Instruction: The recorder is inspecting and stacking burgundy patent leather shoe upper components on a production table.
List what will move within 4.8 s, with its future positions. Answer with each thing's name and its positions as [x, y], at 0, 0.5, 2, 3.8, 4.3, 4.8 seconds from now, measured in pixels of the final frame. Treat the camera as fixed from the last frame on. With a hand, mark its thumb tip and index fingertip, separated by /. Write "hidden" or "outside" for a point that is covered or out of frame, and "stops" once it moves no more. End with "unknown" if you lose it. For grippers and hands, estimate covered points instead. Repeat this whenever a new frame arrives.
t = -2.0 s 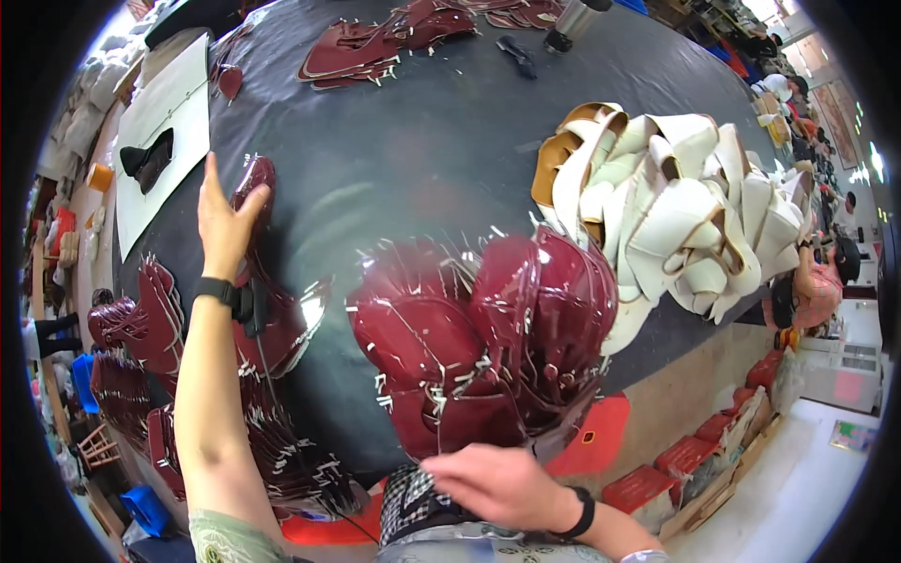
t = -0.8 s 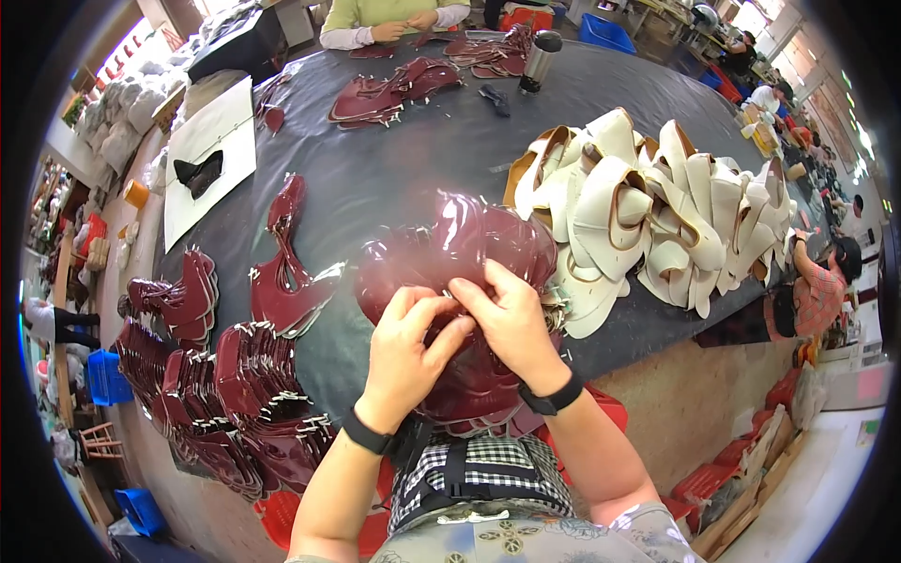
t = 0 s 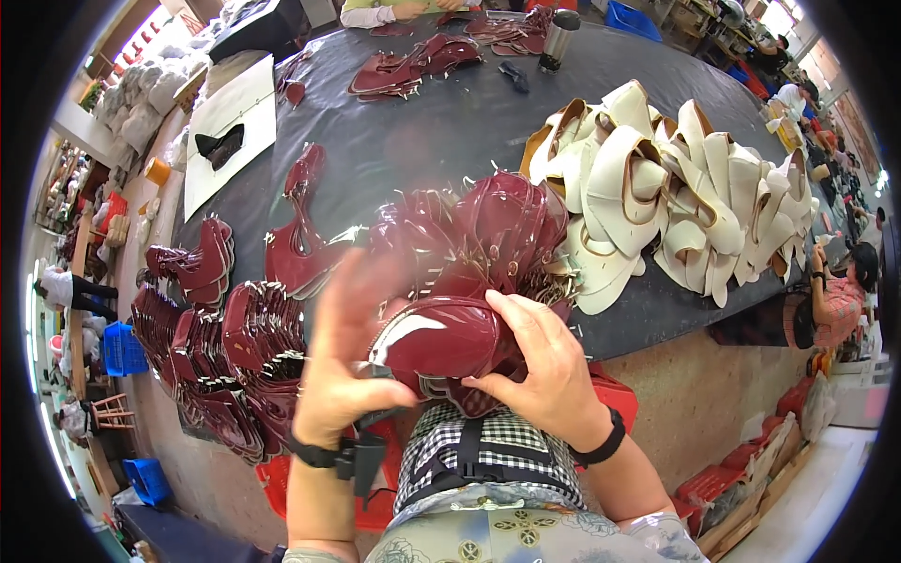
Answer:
burgundy patent leather shoe upper: [443, 341] [442, 360] [433, 374] [418, 386] [423, 361] [323, 255]
left hand: [419, 405]/[354, 247] [419, 389]/[411, 337] [397, 399]/[390, 365] [378, 413]/[374, 369] [380, 384]/[372, 324] [339, 344]/[344, 314]
right hand: [478, 377]/[494, 291] [476, 386]/[463, 327] [470, 396]/[458, 343] [458, 409]/[453, 355] [441, 400]/[446, 340] [348, 332]/[357, 274]

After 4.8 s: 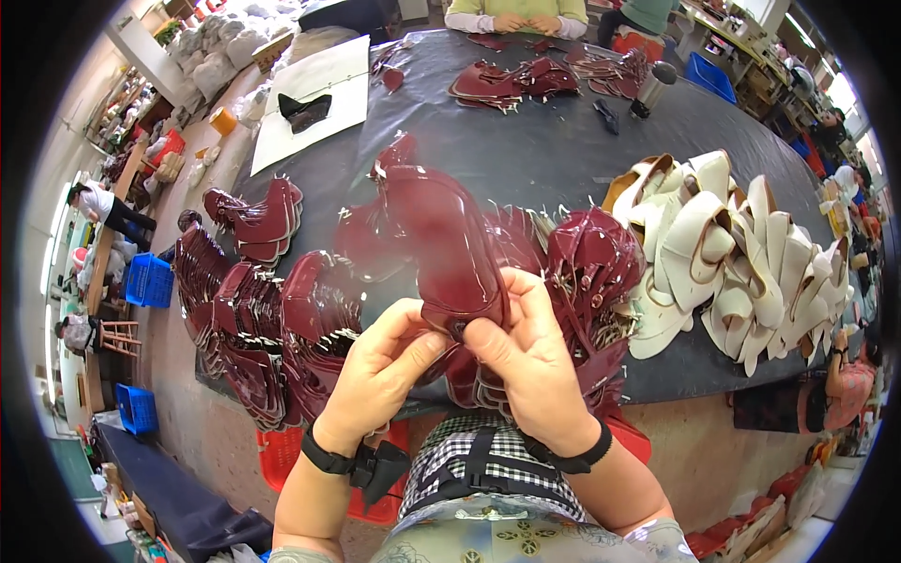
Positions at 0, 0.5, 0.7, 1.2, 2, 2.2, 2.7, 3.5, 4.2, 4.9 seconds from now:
burgundy patent leather shoe upper: [443, 246] [396, 178] [384, 183] [383, 184] [388, 178] stops
burgundy patent leather shoe upper: hidden hidden [597, 263] [597, 263] [597, 263] [597, 263] [547, 232] [503, 353] [503, 382] [504, 395]
left hand: [437, 337]/[446, 309] [370, 162]/[379, 150] [360, 164]/[365, 157] [372, 154]/[371, 154] [403, 152]/[392, 117] [512, 202]/[512, 199] [567, 271]/[538, 181] [525, 406]/[505, 296] [461, 407]/[479, 351] [473, 423]/[498, 377]
right hand: [469, 328]/[482, 275] [491, 307]/[495, 267] [495, 336]/[491, 310] [491, 329]/[486, 310] [509, 338]/[508, 314] [587, 305]/[594, 286] [587, 290]/[596, 266] [526, 415]/[564, 327] [526, 425]/[539, 359] [513, 428]/[519, 370]

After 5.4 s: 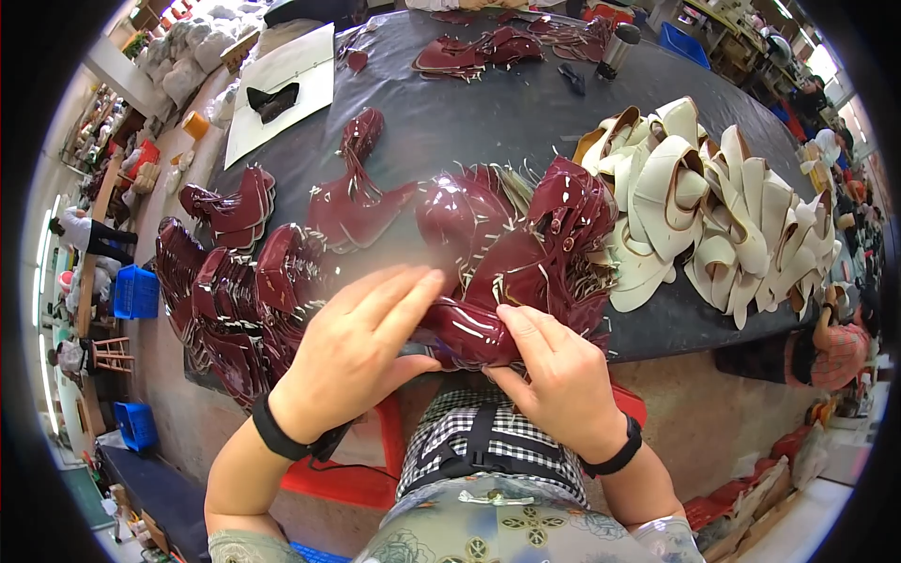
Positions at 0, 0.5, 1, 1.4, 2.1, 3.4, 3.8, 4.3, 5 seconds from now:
burgundy patent leather shoe upper: [467, 334] [460, 339] [466, 344] [476, 353] [443, 207] [322, 114] [352, 145] [353, 158] [356, 149]
left hand: [426, 364]/[440, 279] [408, 352]/[418, 304] [428, 378]/[441, 312] [424, 372]/[451, 329] [424, 314]/[445, 278] [272, 137]/[289, 115] [336, 122]/[339, 126] [340, 135]/[332, 137] [374, 130]/[359, 95]

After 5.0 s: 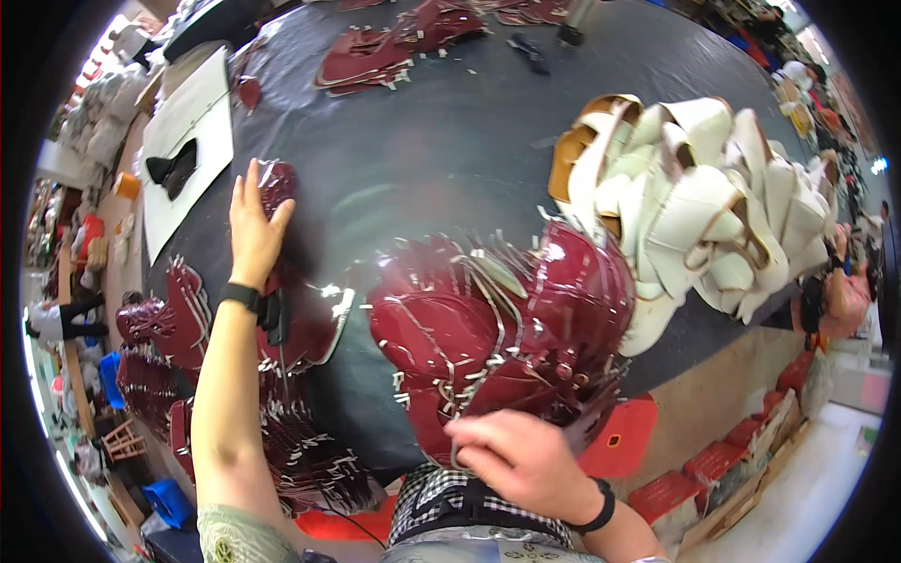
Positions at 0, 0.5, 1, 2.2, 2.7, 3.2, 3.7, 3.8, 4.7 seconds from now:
burgundy patent leather shoe upper: [580, 303] [572, 298] [555, 302] [490, 520] [496, 510] [490, 520] [501, 524] [501, 525] [457, 526]
left hand: [287, 201]/[252, 160] [535, 306]/[515, 258] [545, 341]/[547, 329] [503, 554]/[482, 494] [473, 553]/[447, 516] [451, 543]/[451, 524] [461, 536]/[474, 530] [462, 536]/[471, 532] [391, 535]/[384, 525]
right hand: [464, 455]/[456, 429] [587, 364]/[605, 317] [598, 355]/[599, 313] [519, 554]/[550, 496] [532, 531]/[564, 497] [523, 532]/[532, 508] [510, 541]/[515, 516] [509, 540]/[512, 517] [479, 551]/[484, 519]

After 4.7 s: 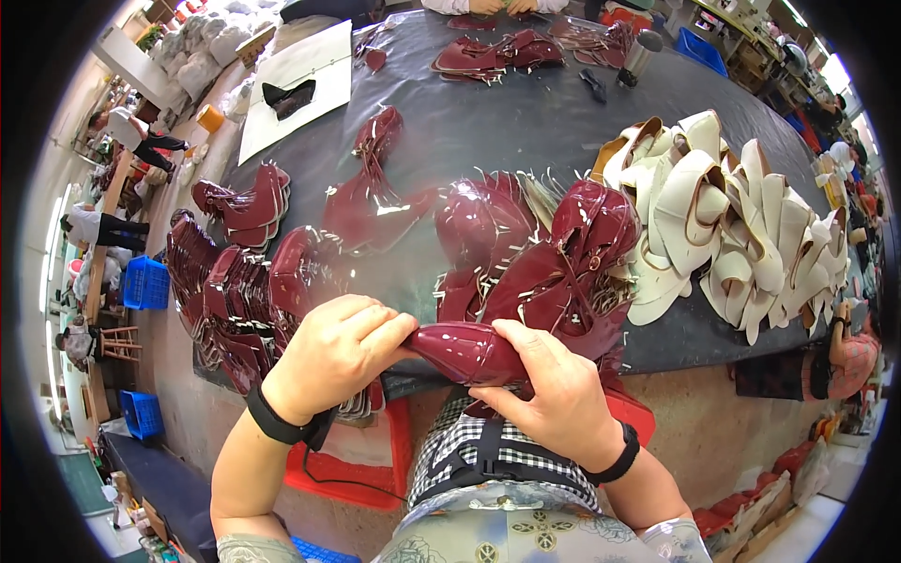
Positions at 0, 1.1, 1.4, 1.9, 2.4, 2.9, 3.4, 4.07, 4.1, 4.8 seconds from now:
burgundy patent leather shoe upper: [469, 352] [460, 333] [447, 340] [386, 207] [271, 67] [301, 103] [371, 148] [382, 148] stops
left hand: [399, 359]/[406, 324] [401, 342]/[382, 229] [385, 357]/[391, 301] [405, 372]/[403, 286] [252, 68]/[306, 48] [270, 80]/[294, 76] [364, 123]/[371, 132] [390, 134]/[377, 114] [393, 135]/[378, 115] [387, 154]/[373, 119]
right hand: [480, 391]/[501, 320] [481, 383]/[511, 309] [469, 392]/[492, 314] [391, 316]/[455, 217] [520, 259]/[529, 211] [489, 298]/[488, 272] [486, 294]/[485, 276] [483, 295]/[480, 280] [484, 296]/[481, 281] [483, 316]/[481, 296]

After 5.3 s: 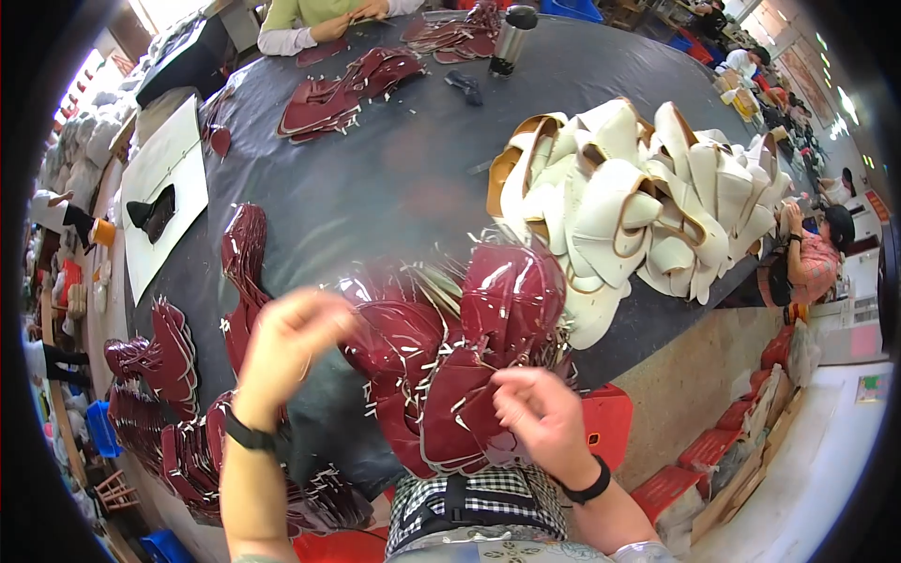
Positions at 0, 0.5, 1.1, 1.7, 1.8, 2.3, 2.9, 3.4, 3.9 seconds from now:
burgundy patent leather shoe upper: [514, 298] [502, 307] [429, 418] [478, 466] [475, 471] [472, 495] [472, 472] [469, 466] [435, 457]
left hand: [346, 323]/[350, 301] [467, 350]/[461, 313] [443, 456]/[435, 390] [502, 541]/[455, 418] [502, 547]/[460, 432] [479, 533]/[446, 489] [455, 507]/[461, 467] [435, 493]/[433, 475] [399, 483]/[386, 455]
right hand: [501, 401]/[498, 378] [482, 342]/[483, 319] [499, 447]/[481, 405] [507, 499]/[531, 425] [504, 505]/[522, 434] [490, 532]/[499, 471] [480, 498]/[485, 468] [488, 487]/[486, 461] [474, 489]/[474, 450]

